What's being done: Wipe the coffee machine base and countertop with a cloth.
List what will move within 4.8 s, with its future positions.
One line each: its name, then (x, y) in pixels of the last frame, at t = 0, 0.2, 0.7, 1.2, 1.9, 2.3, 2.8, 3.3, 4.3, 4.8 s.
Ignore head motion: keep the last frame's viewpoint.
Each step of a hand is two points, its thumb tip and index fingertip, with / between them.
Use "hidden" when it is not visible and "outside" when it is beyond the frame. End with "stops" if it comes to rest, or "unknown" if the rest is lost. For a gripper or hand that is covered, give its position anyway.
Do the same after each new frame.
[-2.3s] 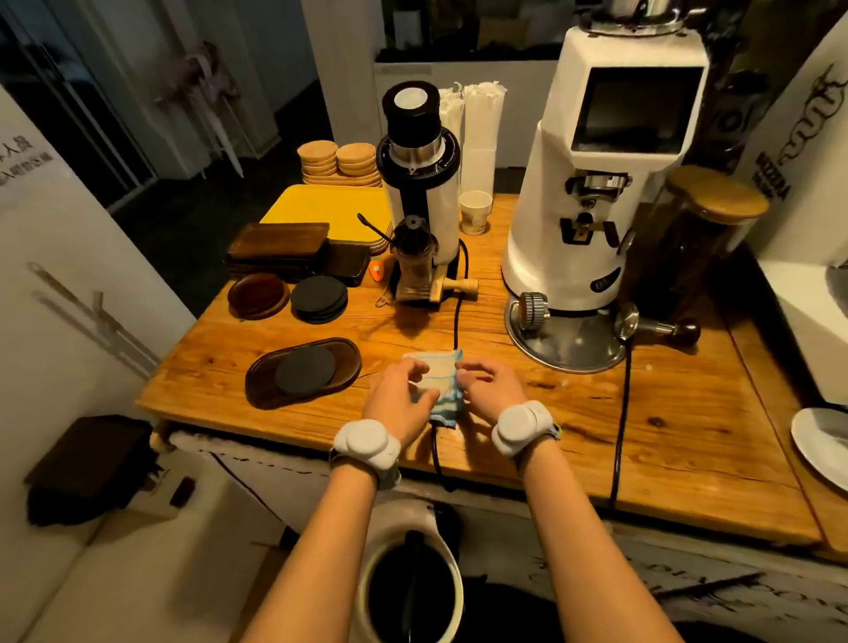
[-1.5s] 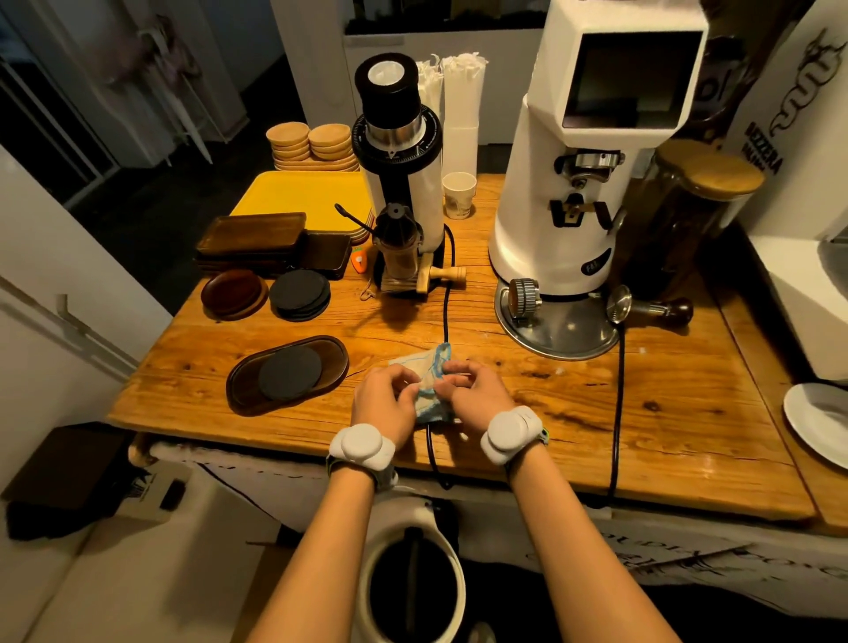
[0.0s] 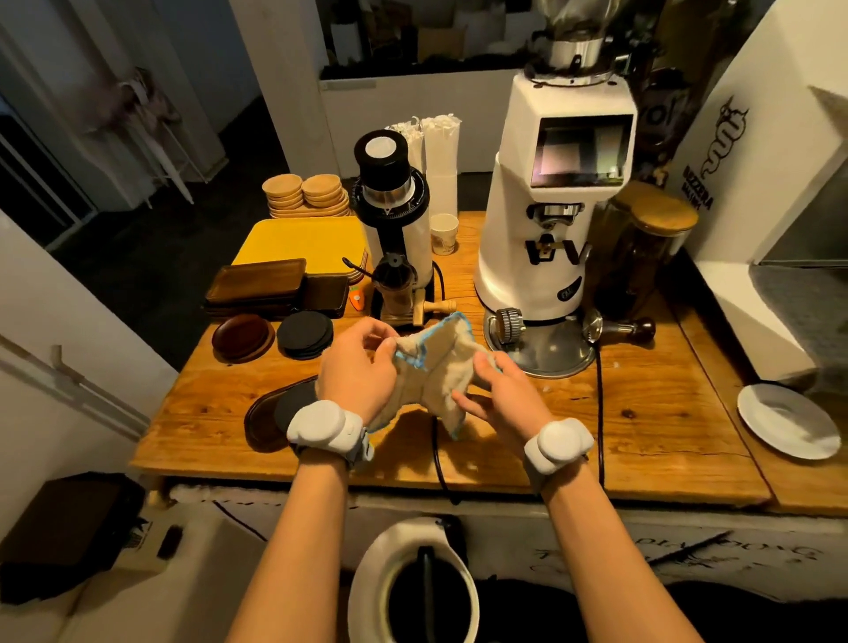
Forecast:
white cloth with blue trim: (432, 371) (441, 354) (463, 324) (464, 362) (468, 348) (468, 349) (459, 399) (463, 390) (471, 454) (509, 419)
left hand: (388, 334)/(397, 339) (403, 319)/(409, 324) (441, 287)/(441, 284) (455, 353)/(458, 338) (461, 348)/(477, 333) (460, 342)/(480, 334) (454, 397)/(469, 388) (455, 383)/(474, 367) (467, 442)/(475, 418) (501, 408)/(510, 389)
right hand: (474, 354)/(462, 357) (484, 336)/(473, 344) (504, 279)/(490, 300) (472, 378)/(486, 348) (470, 350)/(482, 332) (467, 351)/(476, 342) (459, 406)/(467, 393) (462, 392)/(474, 373) (473, 461)/(480, 432) (507, 418)/(516, 399)

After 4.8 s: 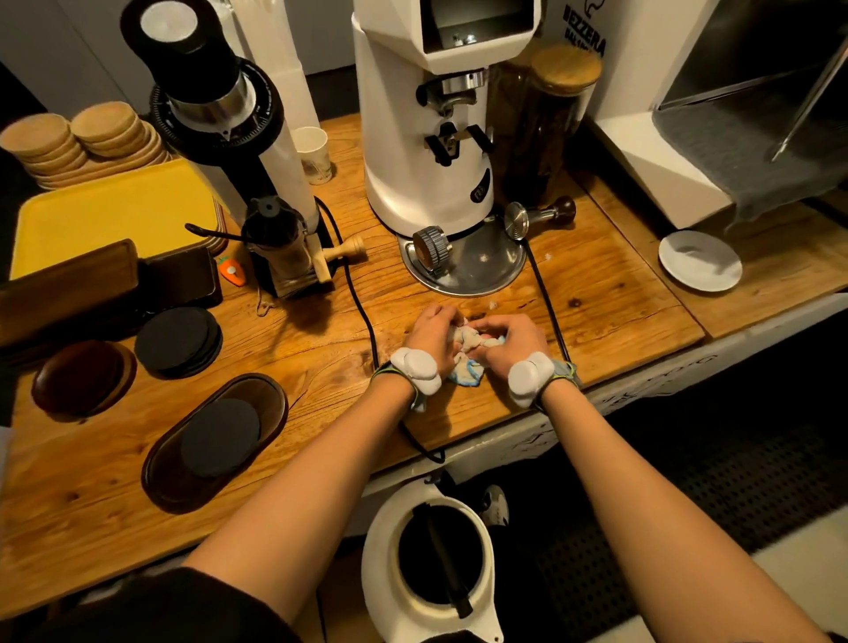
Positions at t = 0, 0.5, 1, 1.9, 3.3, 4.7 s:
white cloth with blue trim: (468, 354) (470, 388) (501, 356) (487, 321) (504, 356) (531, 353)
left hand: (456, 345)/(458, 321) (462, 377)/(467, 355) (494, 357)/(481, 324) (479, 328)/(475, 307) (492, 355)/(490, 334) (498, 356)/(497, 325)
right hand: (467, 354)/(468, 329) (472, 388)/(474, 371) (521, 349)/(527, 321) (498, 308)/(485, 300) (510, 349)/(501, 335) (536, 317)/(538, 319)

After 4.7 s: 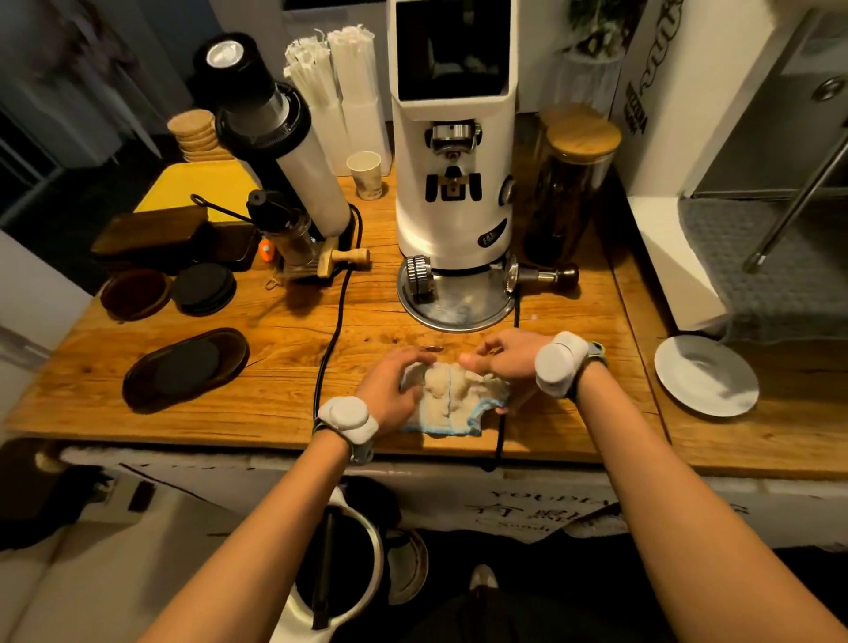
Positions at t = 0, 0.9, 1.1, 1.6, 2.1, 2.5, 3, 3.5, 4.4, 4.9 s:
white cloth with blue trim: (453, 398) (476, 392) (500, 373) (591, 411) (583, 409) (594, 388) (598, 346) (576, 346) (552, 357) (548, 366)
left hand: (422, 388)/(434, 360) (451, 380)/(450, 371) (472, 344)/(477, 344) (564, 381)/(550, 366) (574, 411)/(565, 397) (577, 386)/(576, 369) (585, 342)/(589, 344) (558, 361)/(559, 341) (541, 360)/(533, 349) (530, 364)/(533, 334)
right hand: (463, 362)/(476, 368) (462, 364)/(469, 364) (494, 330)/(504, 338) (601, 364)/(625, 358) (565, 418)/(579, 375) (581, 387)/(590, 345) (591, 342)/(581, 307) (563, 349)/(568, 307) (539, 344)/(524, 333) (554, 356)/(535, 341)

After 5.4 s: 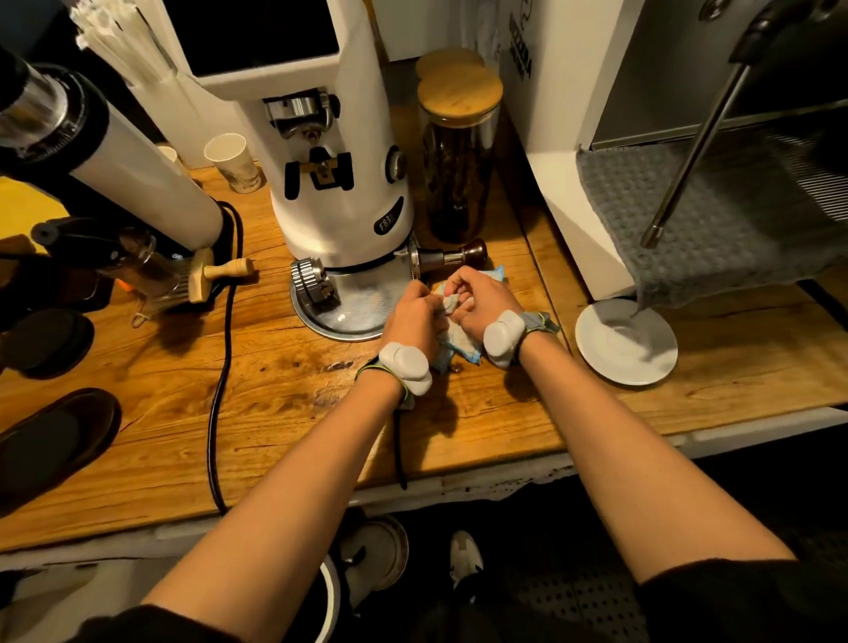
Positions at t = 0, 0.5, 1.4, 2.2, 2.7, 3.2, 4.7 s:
white cloth with blue trim: (457, 322) (450, 381) (474, 389) (429, 375) (354, 310) (349, 303) (351, 349)
left hand: (439, 319)/(439, 308) (430, 385)/(430, 382) (458, 384)/(456, 371) (417, 376)/(410, 343) (331, 324)/(323, 297) (346, 328)/(346, 304) (350, 354)/(346, 352)
right hand: (465, 310)/(446, 298) (455, 368)/(437, 358) (482, 379)/(467, 358) (416, 361)/(416, 335) (361, 291)/(370, 271) (354, 286)/(355, 281) (351, 327)/(351, 329)

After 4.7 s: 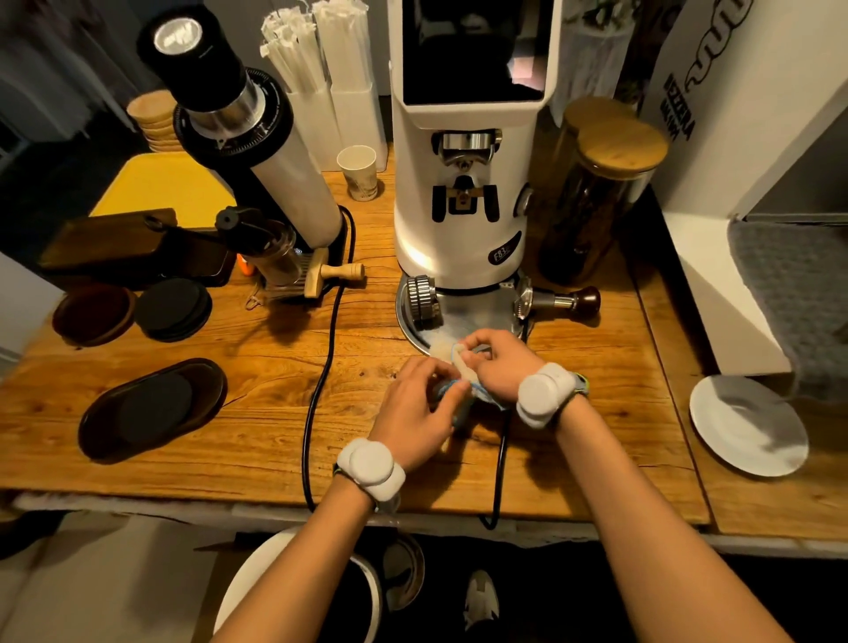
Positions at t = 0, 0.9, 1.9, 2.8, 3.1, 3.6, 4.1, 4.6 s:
white cloth with blue trim: (460, 374) (476, 329) (383, 398) (292, 428) (245, 464) (185, 466) (216, 394) (235, 347)
left hand: (467, 381)/(459, 377) (468, 329)/(476, 302) (372, 402)/(388, 385) (312, 419)/(326, 407) (278, 438)/(287, 431) (222, 457)/(237, 436) (236, 399)/(260, 378) (251, 353)/(271, 343)
right hand: (459, 352)/(457, 353) (485, 335)/(477, 311) (390, 412)/(389, 395) (328, 431)/(333, 410) (297, 453)/(301, 430) (232, 471)/(241, 439) (253, 402)/(265, 367) (258, 355)/(267, 322)

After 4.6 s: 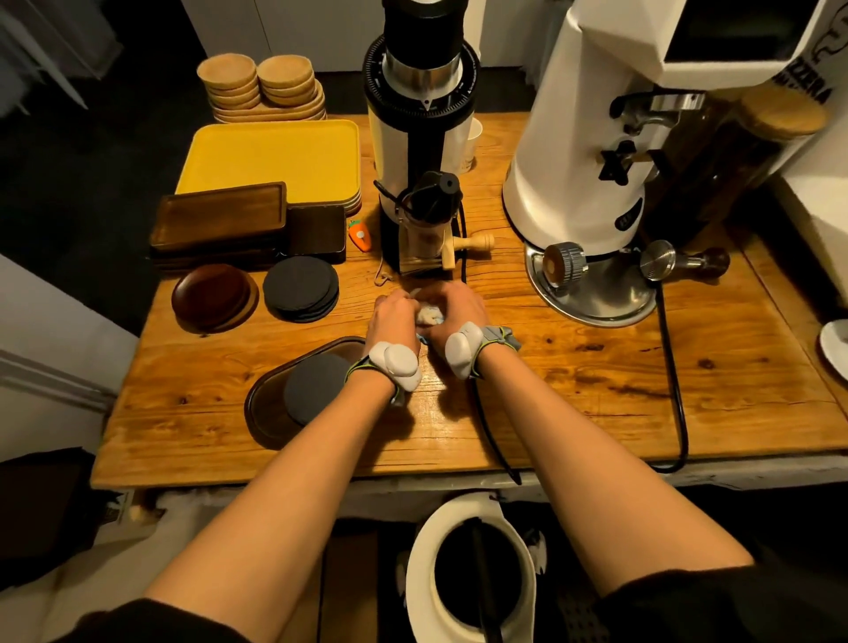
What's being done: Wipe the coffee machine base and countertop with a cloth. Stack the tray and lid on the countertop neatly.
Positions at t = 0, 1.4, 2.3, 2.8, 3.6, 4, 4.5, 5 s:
white cloth with blue trim: (429, 317) (409, 375) stops
round black lid: (317, 388) (318, 388) (297, 334) (288, 278) stops
oval dark wooden tray: (305, 392) (305, 392) (305, 392) (305, 392) (305, 392) (319, 388) (303, 361) (240, 256)
left hand: (404, 327)/(418, 316) (288, 393)/(274, 382) (273, 338)/(258, 332) (267, 281)/(252, 273) (270, 332)/(258, 322) (264, 389)/(242, 380) (247, 358)/(234, 353) (174, 237)/(161, 226)
right hand: (418, 328)/(418, 294) (336, 373)/(345, 359) (330, 314)/(330, 304) (319, 269)/(325, 259) (344, 316)/(353, 311) (362, 353)/(366, 344) (358, 324)/(358, 322) (306, 232)/(303, 225)

